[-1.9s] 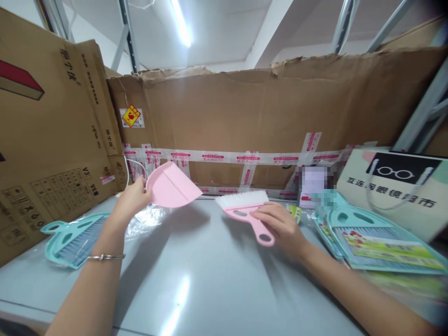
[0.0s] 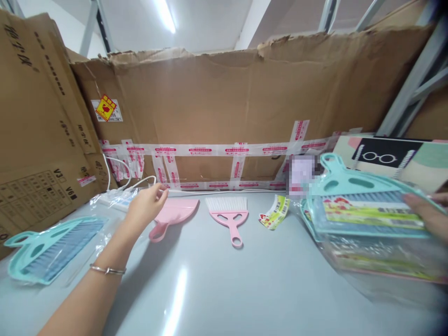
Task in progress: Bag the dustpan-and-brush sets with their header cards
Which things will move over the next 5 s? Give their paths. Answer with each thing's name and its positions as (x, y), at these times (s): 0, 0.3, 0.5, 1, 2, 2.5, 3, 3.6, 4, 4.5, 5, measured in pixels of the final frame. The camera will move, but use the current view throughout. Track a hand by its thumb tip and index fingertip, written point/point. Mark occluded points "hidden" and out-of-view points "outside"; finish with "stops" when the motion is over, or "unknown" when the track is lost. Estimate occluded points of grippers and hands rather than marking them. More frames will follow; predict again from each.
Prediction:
teal dustpan: hidden hidden (219, 217) (218, 203) (239, 204) (241, 200) (221, 198) (170, 184) (172, 204) (161, 202) (161, 202)
teal brush with blue bristles: hidden hidden (217, 211) (216, 200) (235, 199) (238, 196) (221, 198) (226, 186) (229, 208) stops
teal dustpan: (318, 227) (318, 227) (318, 227) (318, 227) (318, 227) (318, 227) (318, 227) (318, 227) (318, 227) (333, 220) (304, 216)
teal brush with blue bristles: hidden (343, 222) (343, 222) (343, 222) (343, 222) (343, 222) (343, 222) (343, 222) (343, 222) (334, 222) (305, 217)
green-yellow header card: hidden hidden (224, 217) (227, 203) (250, 198) (255, 194) (269, 225) stops
green-yellow header card: hidden (336, 215) (336, 215) (336, 215) (336, 215) (336, 215) (336, 215) (336, 215) (336, 215) (329, 214) (299, 211)
clear plastic bag: hidden hidden (228, 233) (223, 209) (187, 183) (114, 198) stops
clear plastic bag: hidden (350, 225) (350, 225) (350, 225) (350, 225) (350, 225) (350, 225) (350, 225) (350, 225) (340, 229) (310, 223)
left hand: (170, 192)/(168, 195) (201, 199)/(207, 202) (204, 205)/(203, 207) (201, 198)/(193, 202) (170, 181)/(169, 191) (186, 191)/(181, 176) (204, 197)/(200, 188) (170, 191)/(163, 188) (149, 222)/(161, 223) (169, 197)/(178, 196) (194, 193)/(200, 191)

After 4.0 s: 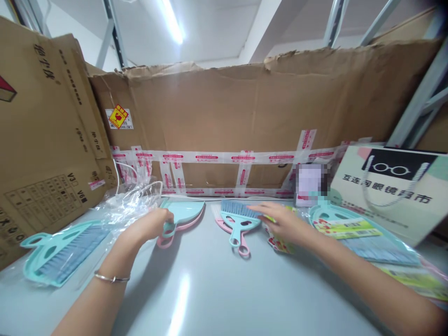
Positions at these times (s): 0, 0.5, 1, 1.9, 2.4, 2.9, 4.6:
teal dustpan: (182, 212) (169, 221) stops
teal dustpan: (354, 234) (345, 233) (314, 228) (240, 216) (288, 194) (266, 212) (191, 208)
teal brush with blue bristles: (355, 237) (347, 235) (317, 230) (240, 215) (283, 191) (263, 209) (241, 217)
green-yellow header card: (347, 229) (341, 226) (308, 223) (238, 215) (270, 222) stops
clear plastic bag: (363, 241) (353, 243) (324, 236) (236, 215) (143, 203) (129, 221) (129, 221)
left hand: (158, 228)/(169, 230) (178, 204)/(186, 203) (204, 203)/(209, 199) (206, 202)/(204, 196) (149, 192)/(140, 183) (215, 219)/(213, 191) (167, 210)/(181, 206)
right hand: (263, 217)/(249, 213) (381, 247)/(398, 249) unknown

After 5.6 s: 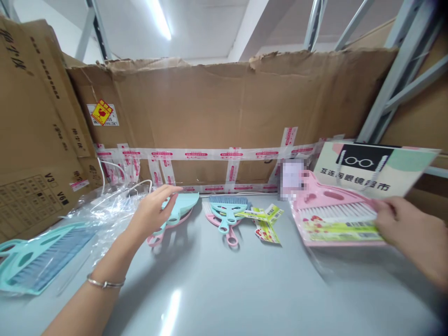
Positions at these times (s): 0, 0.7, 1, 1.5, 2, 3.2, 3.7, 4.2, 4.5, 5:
pink dustpan: (336, 215) (200, 201) (208, 199) (215, 203) (240, 196) (180, 182) (192, 225) (197, 228) (199, 228) (201, 232)
pink brush with white bristles: (334, 208) (197, 197) (205, 196) (213, 199) (237, 193) (283, 183) (267, 196) (268, 200) (269, 199) (273, 198)
green-yellow header card: (343, 229) (214, 219) (229, 216) (266, 224) stops
clear plastic bag: (341, 230) (209, 209) (213, 207) (220, 212) hidden (119, 209) stops
left hand: (177, 196)/(184, 193) (185, 194)/(181, 195) (187, 195)/(180, 203) (194, 199)/(188, 210) unknown
right hand: (370, 207)/(370, 209) (232, 204)/(234, 202) (238, 206)/(247, 201) (230, 207)/(229, 209) (253, 197)/(251, 194) (281, 187)/(285, 188) (269, 201)/(266, 198) (266, 201)/(265, 199) (267, 201)/(266, 198) (273, 193)/(275, 194)

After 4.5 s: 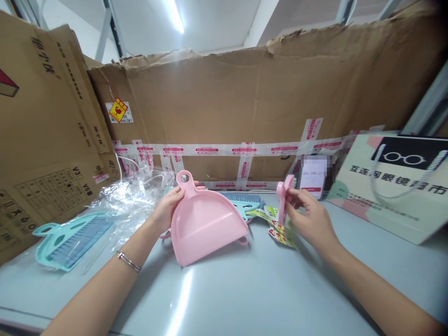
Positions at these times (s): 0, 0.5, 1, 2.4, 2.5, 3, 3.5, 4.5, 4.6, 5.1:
pink dustpan: (205, 225) (205, 230) (217, 246) (236, 253) (237, 255) (245, 260) (254, 271) (240, 259) stops
pink brush with white bristles: (285, 198) (287, 198) hidden (235, 242) (236, 243) (242, 248) (250, 257) (242, 248) (242, 249) (246, 252)
left hand: (189, 189)/(197, 184) (193, 190)/(199, 189) (210, 203)/(216, 208) (227, 219)/(230, 211) (227, 219)/(231, 211) (233, 225)/(239, 216) (239, 231)/(246, 225) (232, 223)/(236, 213) stops
right hand: (283, 200)/(281, 196) (290, 191)/(292, 192) unknown

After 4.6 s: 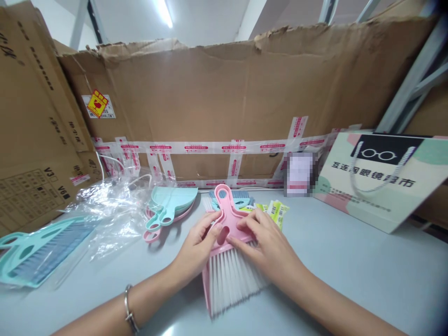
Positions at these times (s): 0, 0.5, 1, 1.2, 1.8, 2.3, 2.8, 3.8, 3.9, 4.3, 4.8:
pink dustpan: (230, 261) (228, 259) (225, 262) (228, 263) (227, 266) (221, 276) (209, 275) (241, 267) (247, 267) (252, 276) (250, 276)
pink brush with white bristles: (232, 250) (235, 253) (236, 255) (232, 256) (236, 260) (235, 267) (240, 273) (236, 253) (242, 255) (248, 264) (247, 264)
left hand: (221, 223)/(225, 213) (221, 220)/(226, 211) (220, 222)/(230, 215) (221, 221)/(230, 216) (221, 227)/(232, 224) (217, 238)/(220, 239) (216, 238)/(218, 235) (225, 224)/(227, 240) (228, 227)/(228, 244) (233, 233)/(227, 254) (231, 232)/(226, 252)
right hand: (231, 236)/(237, 234) (237, 232)/(243, 238) (240, 233)/(241, 241) (240, 234)/(240, 242) (241, 238)/(242, 246) (241, 244)/(241, 252) (244, 240)/(248, 254) (241, 218)/(242, 216) (240, 214)/(238, 212) (237, 218)/(245, 228) (236, 216)/(237, 224)

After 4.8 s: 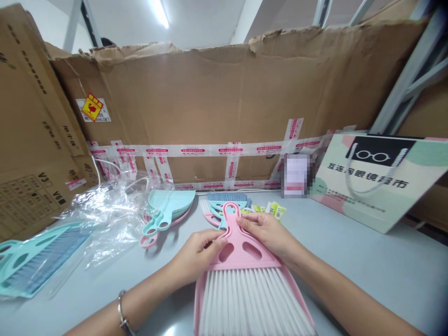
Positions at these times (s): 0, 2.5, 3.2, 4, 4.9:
pink dustpan: (247, 283) (211, 221) (213, 218) (226, 222) (255, 199)
pink brush with white bristles: (244, 271) (210, 214) (210, 211) (223, 215) (251, 191)
green-yellow header card: (274, 210) (289, 224) (221, 218) (236, 220) (265, 199)
clear plastic bag: (112, 216) (112, 216) (112, 216) (122, 210) (179, 222)
left hand: (227, 238)/(223, 259) (194, 202)/(205, 199) (209, 222)/(202, 200) (162, 207)/(155, 201) (181, 216)/(192, 218)
right hand: (233, 222)/(234, 229) (287, 200)/(280, 203) (253, 202)/(269, 197) (231, 225)/(232, 220) (257, 206)/(260, 193)

